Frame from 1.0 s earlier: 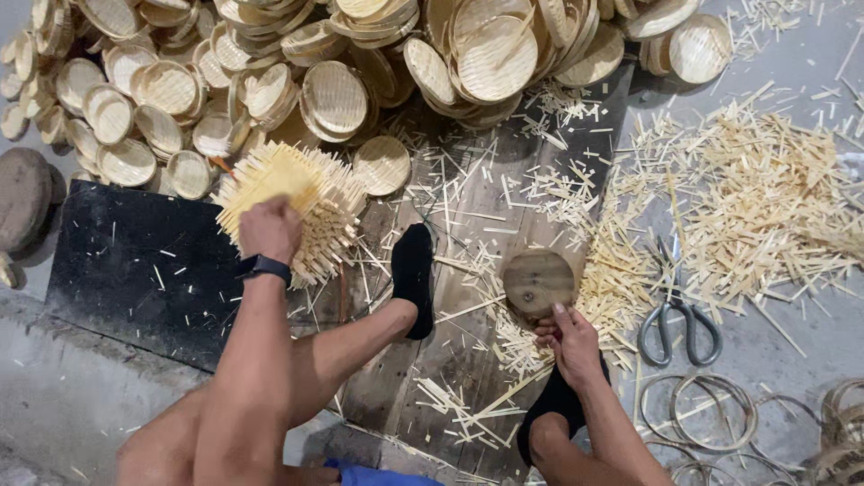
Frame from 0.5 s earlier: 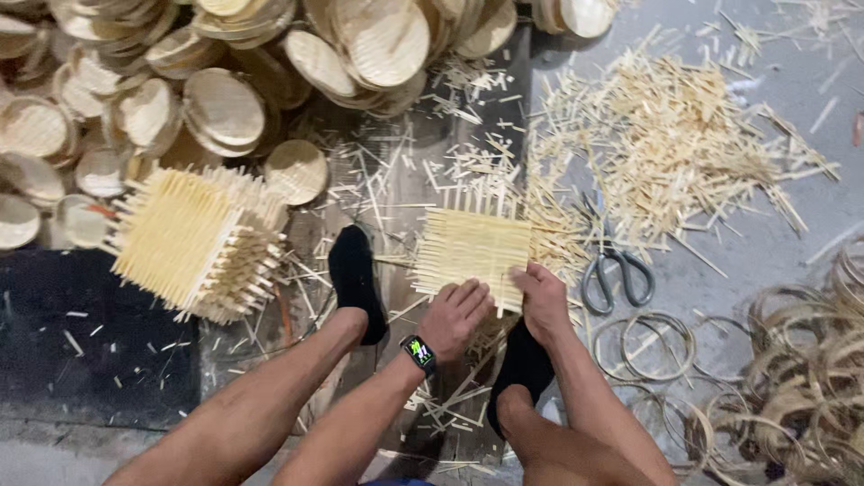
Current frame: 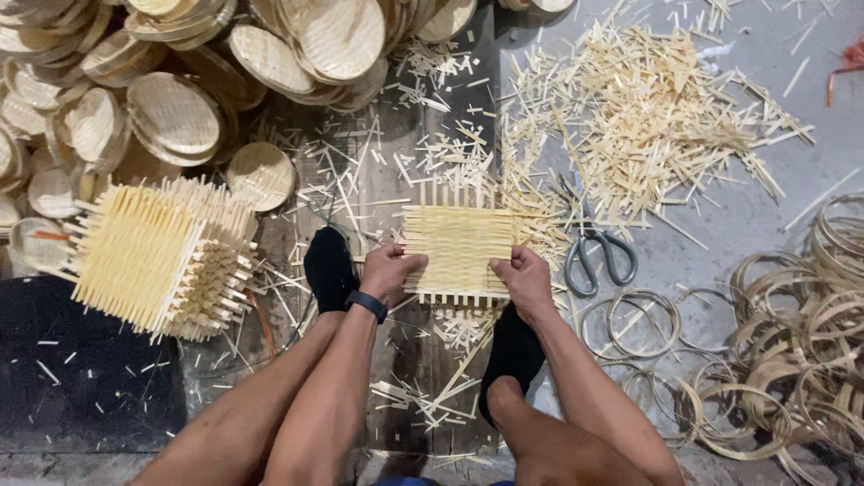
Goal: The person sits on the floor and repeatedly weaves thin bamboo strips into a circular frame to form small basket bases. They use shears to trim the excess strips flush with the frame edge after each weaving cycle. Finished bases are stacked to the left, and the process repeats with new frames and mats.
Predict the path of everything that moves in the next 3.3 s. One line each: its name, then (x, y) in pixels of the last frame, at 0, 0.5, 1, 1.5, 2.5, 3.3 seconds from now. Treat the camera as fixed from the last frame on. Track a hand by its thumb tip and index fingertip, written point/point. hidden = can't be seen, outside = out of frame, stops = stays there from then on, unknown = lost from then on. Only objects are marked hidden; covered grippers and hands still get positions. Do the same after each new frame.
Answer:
square woven bamboo mat: (458, 250) (474, 262) stops
thin bamboo ring: (643, 324) (643, 324) (652, 322) (705, 334) (567, 432) (483, 297)
left hand: (424, 258)/(415, 256) (397, 251)/(363, 236) (385, 251)/(352, 230) (465, 256)/(453, 237) (521, 277)/(537, 340) (422, 239)/(439, 256)
right hand: (492, 264)/(495, 254) (578, 264)/(585, 258) (608, 316)/(615, 319) (732, 316)/(718, 334) (547, 373)/(548, 356) (554, 255)/(527, 269)

